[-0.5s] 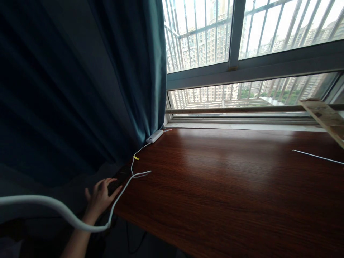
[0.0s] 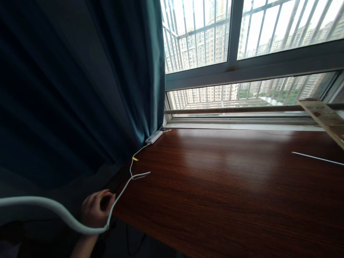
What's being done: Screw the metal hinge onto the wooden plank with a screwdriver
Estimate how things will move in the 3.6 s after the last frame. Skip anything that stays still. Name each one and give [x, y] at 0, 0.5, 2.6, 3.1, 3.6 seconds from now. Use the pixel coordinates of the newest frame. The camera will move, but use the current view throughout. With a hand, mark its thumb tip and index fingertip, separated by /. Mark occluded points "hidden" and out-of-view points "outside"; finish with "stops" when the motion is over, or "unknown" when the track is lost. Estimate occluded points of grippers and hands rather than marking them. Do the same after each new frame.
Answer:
yellow and black screwdriver: hidden [292, 188] hidden [337, 179] [337, 172]
left hand: [115, 197]/[112, 191] [243, 188]/[251, 173] [257, 166]/[258, 177] [253, 163]/[253, 171] [257, 163]/[253, 163]

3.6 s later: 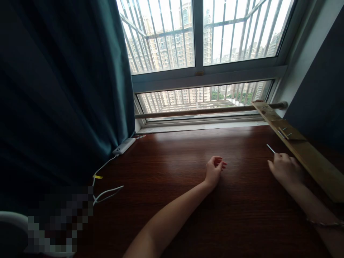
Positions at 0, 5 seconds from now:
yellow and black screwdriver: [278, 157] [279, 164]
left hand: [225, 160]/[223, 160] outside/[154, 235]

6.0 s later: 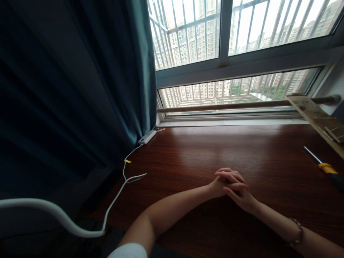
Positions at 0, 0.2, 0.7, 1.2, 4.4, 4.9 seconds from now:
left hand: [246, 189]/[249, 190] [247, 191]/[247, 191] [248, 190]/[245, 188] [245, 184]/[247, 188] [225, 193]/[233, 179] [234, 194]/[238, 173]

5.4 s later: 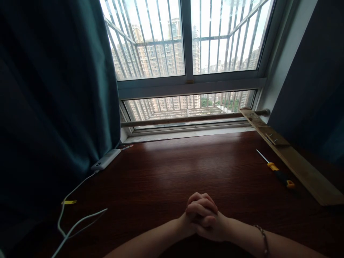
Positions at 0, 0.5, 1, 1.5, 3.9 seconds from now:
left hand: [219, 221]/[218, 214] [214, 216]/[215, 211] [215, 215]/[215, 211] [213, 216]/[215, 211] [258, 183]/[256, 178]

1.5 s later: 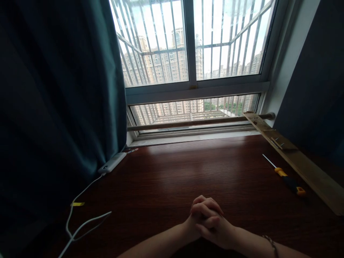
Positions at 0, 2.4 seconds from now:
left hand: [219, 221]/[221, 216] [264, 189]/[263, 183]

